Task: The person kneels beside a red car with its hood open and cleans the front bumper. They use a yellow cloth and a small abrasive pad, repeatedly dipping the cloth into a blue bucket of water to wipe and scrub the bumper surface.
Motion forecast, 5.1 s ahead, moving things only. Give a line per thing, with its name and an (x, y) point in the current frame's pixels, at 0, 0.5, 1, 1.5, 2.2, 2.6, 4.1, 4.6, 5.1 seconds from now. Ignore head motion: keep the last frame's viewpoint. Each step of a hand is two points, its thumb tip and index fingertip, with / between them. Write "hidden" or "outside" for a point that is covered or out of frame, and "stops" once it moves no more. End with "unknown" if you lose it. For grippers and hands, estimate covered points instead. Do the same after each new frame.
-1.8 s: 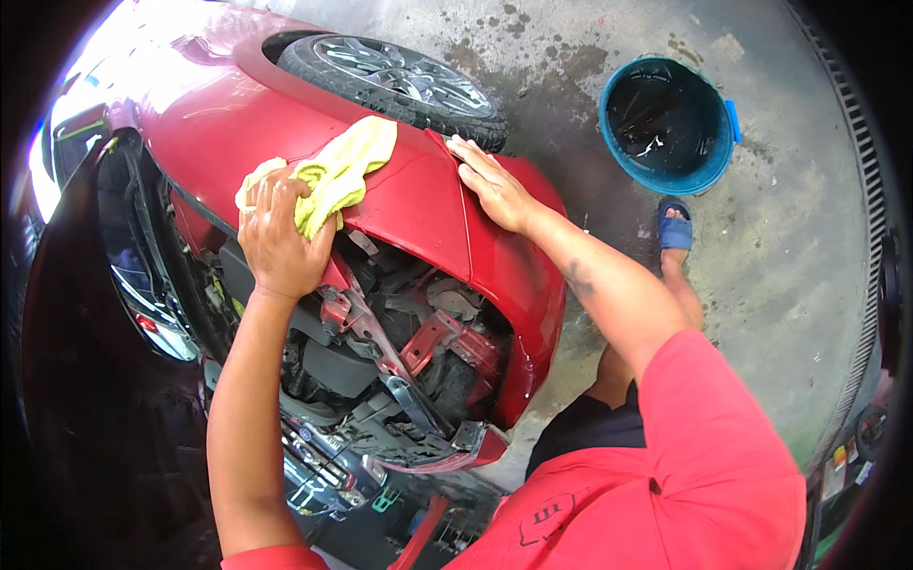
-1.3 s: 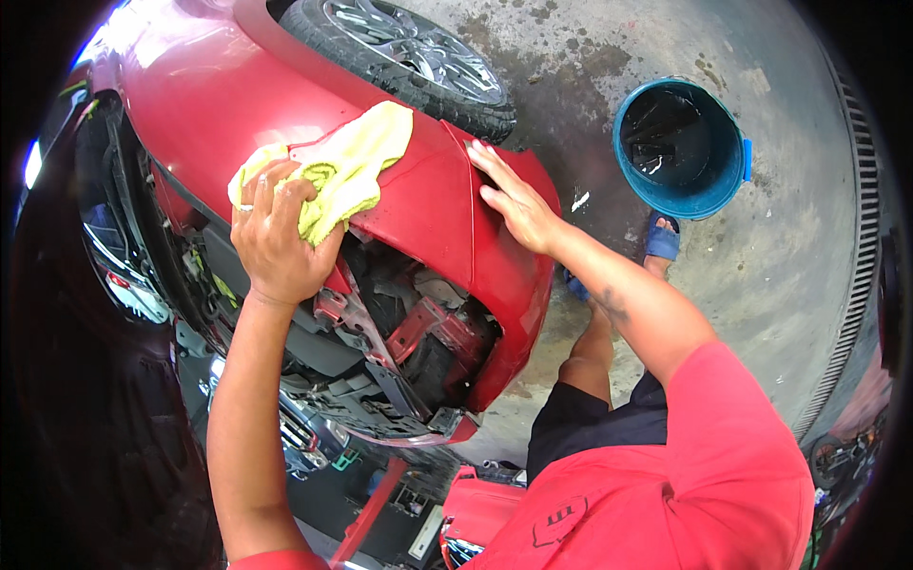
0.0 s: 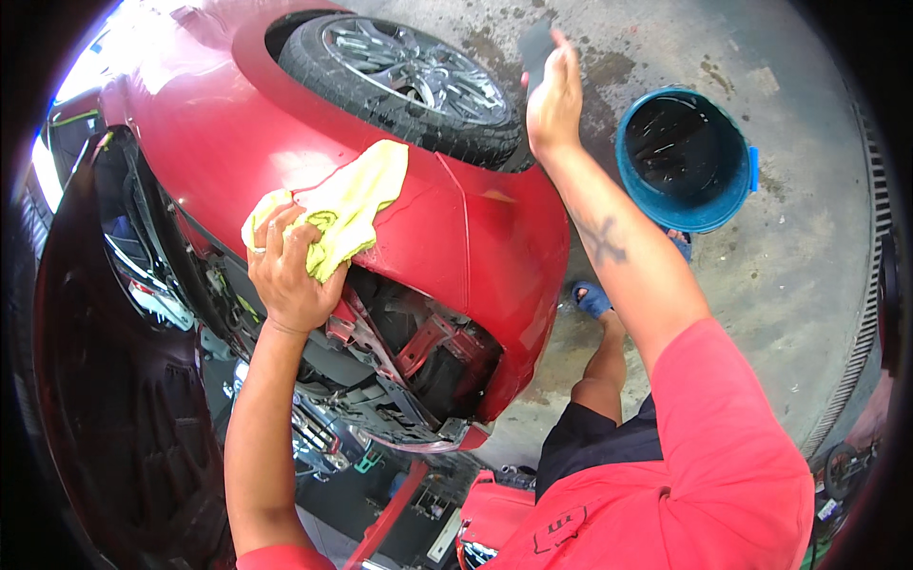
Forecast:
yellow cloth: (342, 208) (346, 213) (350, 206) (349, 203) (349, 201) (353, 196) (351, 194) (362, 184) (362, 179)
gray abrasive pad: (536, 51) (458, 54) (543, 90) (494, 292) (482, 166) (499, 269) (496, 220) (539, 200) (533, 195)
left hand: (340, 246)/(316, 229) (341, 251)/(319, 235) (343, 250)/(320, 230) (342, 245)/(319, 225) (341, 238)/(319, 219) (339, 226)/(316, 208) (340, 212)/(315, 196) stops
right hand: (548, 54)/(534, 38) (455, 46)/(453, 20) (538, 97)/(550, 71) (477, 326)/(485, 279) (486, 191)/(479, 166) (497, 325)/(494, 282) (485, 256)/(497, 208) (516, 231)/(533, 198) (507, 226)/(528, 190)

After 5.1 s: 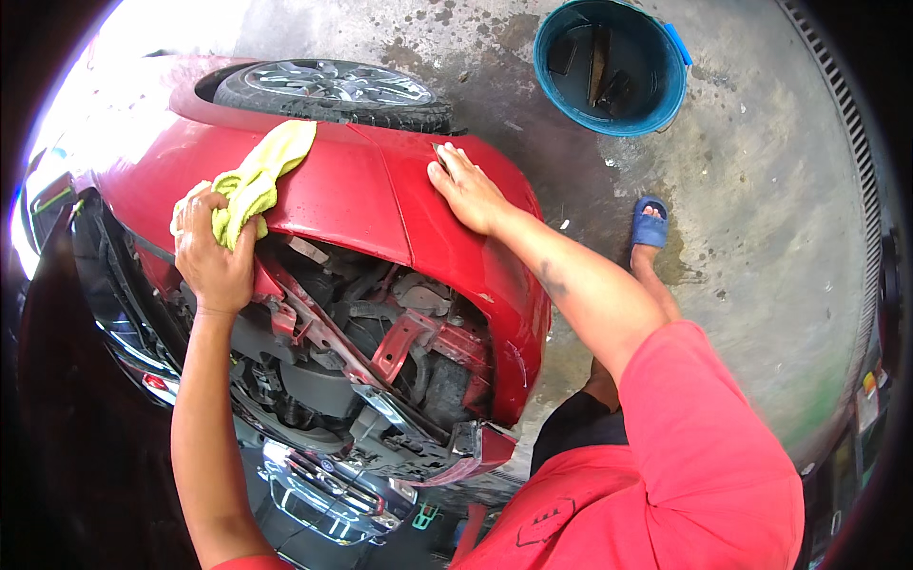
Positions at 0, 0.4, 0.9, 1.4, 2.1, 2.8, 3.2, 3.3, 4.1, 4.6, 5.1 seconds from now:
yellow cloth: (254, 180) (254, 180) (255, 185) (254, 191) (246, 203) (247, 203) (251, 195) (248, 194) (389, 218) (226, 238) (241, 239)
gray abrasive pad: (442, 155) (433, 154) (431, 152) (451, 177) (450, 226) (502, 207) (545, 186) (552, 184) (581, 206) (368, 193) (398, 188)
left hand: (245, 220)/(219, 208) (246, 220)/(221, 207) (243, 226)/(221, 208) (244, 233)/(220, 219) (242, 235)/(217, 221) (241, 242)/(218, 219) (228, 243)/(224, 201) (236, 235)/(223, 204) (402, 234)/(385, 224) (233, 266)/(218, 249) (251, 274)/(229, 255)
right hand: (424, 191)/(442, 158) (418, 194)/(436, 157) (414, 186)/(436, 152) (434, 210)/(452, 177) (440, 254)/(454, 205) (510, 202)/(509, 203) (549, 183)/(546, 181) (553, 188)/(553, 182) (577, 198)/(569, 191) (385, 201)/(380, 169) (394, 206)/(393, 175)

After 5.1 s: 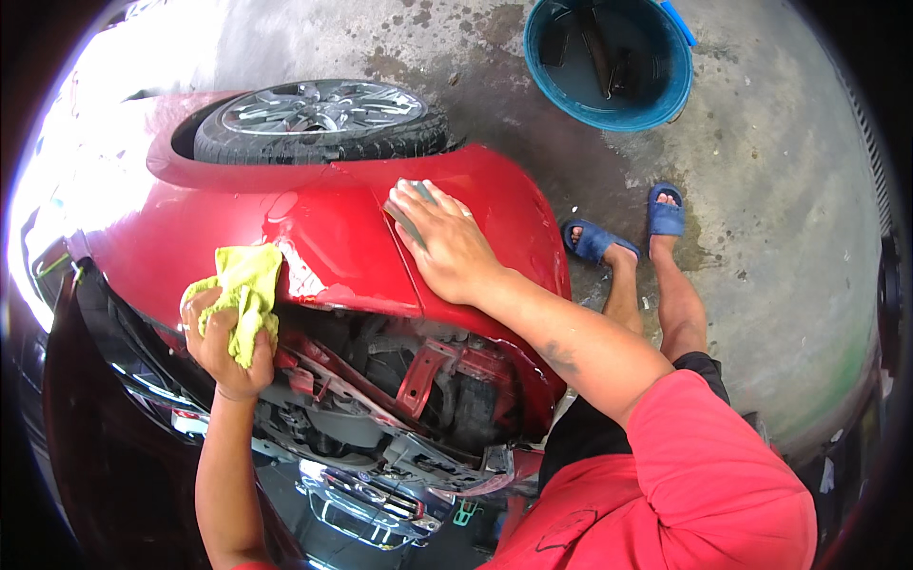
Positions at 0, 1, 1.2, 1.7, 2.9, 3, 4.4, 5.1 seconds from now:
yellow cloth: (247, 292) (246, 294) (245, 295) (241, 311) (246, 294) (253, 282) (228, 281) (215, 271)
gray abrasive pad: (412, 209) (490, 174) (400, 218) (470, 193) (463, 274) (410, 191) (552, 352) (556, 371)
left hand: (263, 329)/(236, 311) (263, 334)/(236, 314) (266, 335)/(237, 313) (263, 352)/(233, 328) (267, 334)/(241, 317) (269, 321)/(244, 304) (230, 298)/(217, 279) (210, 298)/(198, 276)
right hand: (410, 231)/(405, 195) (471, 196)/(470, 175) (405, 226)/(407, 193) (466, 204)/(465, 184) (459, 310)/(442, 260) (403, 235)/(393, 185) (544, 356)/(539, 312) (548, 398)/(553, 348)

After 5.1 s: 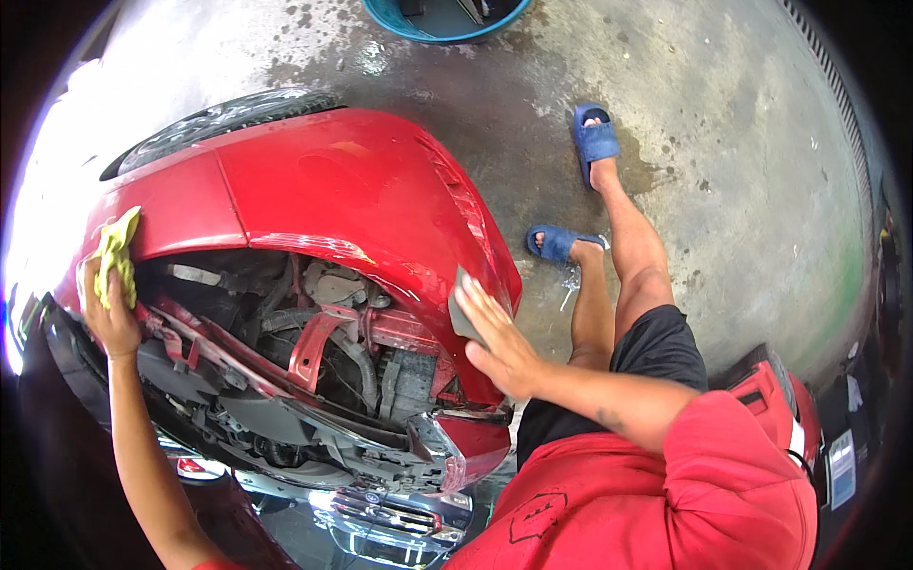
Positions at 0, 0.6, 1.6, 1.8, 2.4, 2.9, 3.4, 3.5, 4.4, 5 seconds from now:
yellow cloth: (114, 252) (112, 255) (112, 280) (118, 264) (114, 285) (115, 283) (117, 279) (117, 271) (119, 255) (118, 249)
gray abrasive pad: (466, 305) (459, 237) (425, 178) (414, 130) (362, 177) (334, 177) (400, 199) (434, 248) (357, 245) (457, 238)
left hand: (109, 275)/(103, 260) (104, 275)/(100, 258) (114, 312)/(102, 285) (120, 304)/(107, 276) (120, 319)/(105, 292) (123, 319)/(108, 295) (122, 309)/(108, 284) (122, 305)/(107, 280) (120, 277)/(108, 256) (120, 273)/(107, 254)
right hand: (461, 340)/(459, 278) (451, 258)/(456, 214) (409, 183)/(429, 159) (396, 140)/(422, 131) (352, 189)/(375, 153) (312, 198)/(347, 150) (395, 231)/(410, 180) (425, 288)/(428, 216) (392, 292)/(341, 222) (492, 256)/(463, 229)

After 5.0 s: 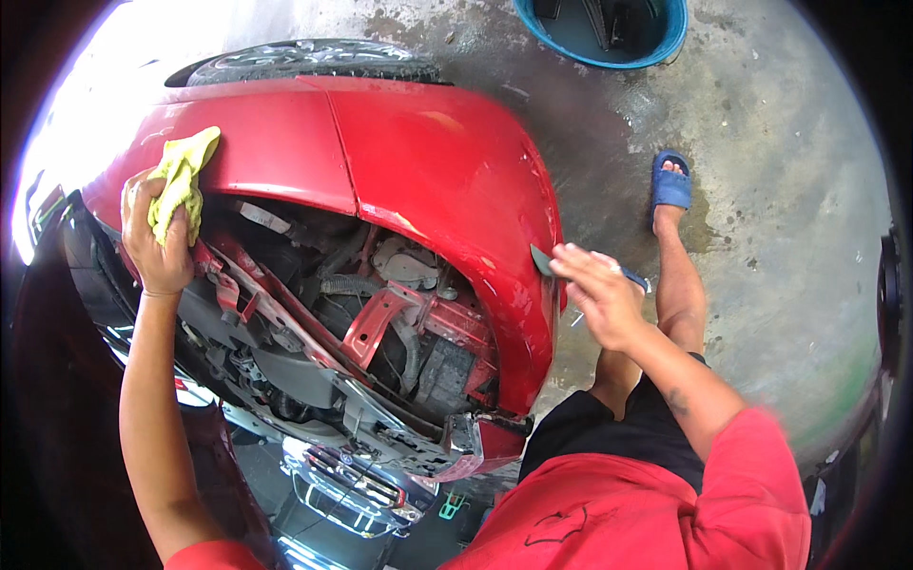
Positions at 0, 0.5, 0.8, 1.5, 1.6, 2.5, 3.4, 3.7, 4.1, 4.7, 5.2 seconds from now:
yellow cloth: (181, 178) (181, 176) (179, 175) (180, 175) (183, 175) (191, 180) (189, 178) (189, 170) (396, 151) (549, 331) (539, 303)
gray abrasive pad: (544, 261) (565, 210) (484, 231) (429, 215) (393, 199) hidden hidden (805, 206) (789, 259) (730, 108) outside
left hand: (179, 206)/(165, 180) (177, 204)/(165, 179) (176, 202)/(166, 178) (179, 197)/(167, 177) (180, 198)/(168, 178) (196, 207)/(175, 182) (197, 207)/(175, 183) (183, 190)/(168, 166) (466, 183)/(454, 163) (575, 349)/(579, 339) (564, 316)/(554, 307)
right hand: (570, 286)/(553, 255) (572, 243)/(600, 242) (524, 275)/(491, 235) (465, 250)/(406, 216) (450, 244)/(388, 209) (365, 178)/(370, 133) (525, 29)/(510, 16) (806, 189)/(797, 176) (796, 254)/(787, 235) (835, 221)/(829, 190) (654, 9)/outside

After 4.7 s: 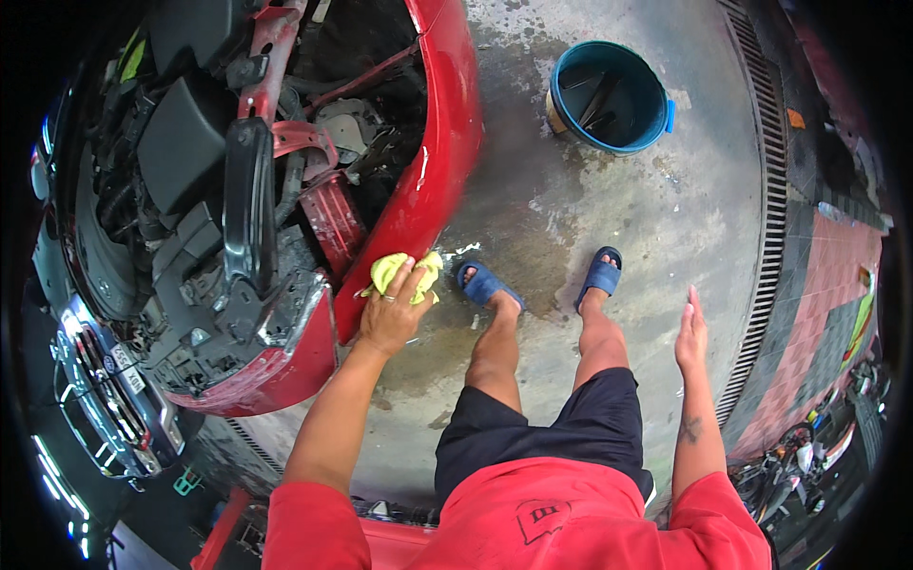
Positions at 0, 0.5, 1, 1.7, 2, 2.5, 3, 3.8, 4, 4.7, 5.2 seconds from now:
yellow cloth: (404, 275) (423, 231) (416, 229) (413, 225) (504, 160) (594, 120) (563, 109) (600, 92) (552, 96) (479, 170) (465, 167)
gray abrasive pad: (639, 204) (631, 111) hidden hidden hidden hidden hidden hidden hidden (523, 130) (435, 227)
left hand: (418, 304)/(427, 295) (435, 257)/(437, 239) (433, 251)/(422, 237) (416, 242)/(422, 212) (505, 178)/(516, 157) (601, 128)/(593, 118) (592, 139)/(579, 132) (609, 81)/(601, 65) (563, 77)/(553, 56) (477, 170)/(488, 159) (467, 159)/(476, 149)
right hand: (687, 304)/(688, 287) (635, 125)/(628, 108) (598, 102)/(588, 86) (611, 122)/(611, 123) (599, 101)/(590, 98) (608, 100)/(599, 89) (608, 105)/(595, 99) (596, 99)/(592, 97) (609, 89)/(606, 88) (526, 128)/(519, 115) (424, 241)/(434, 217)

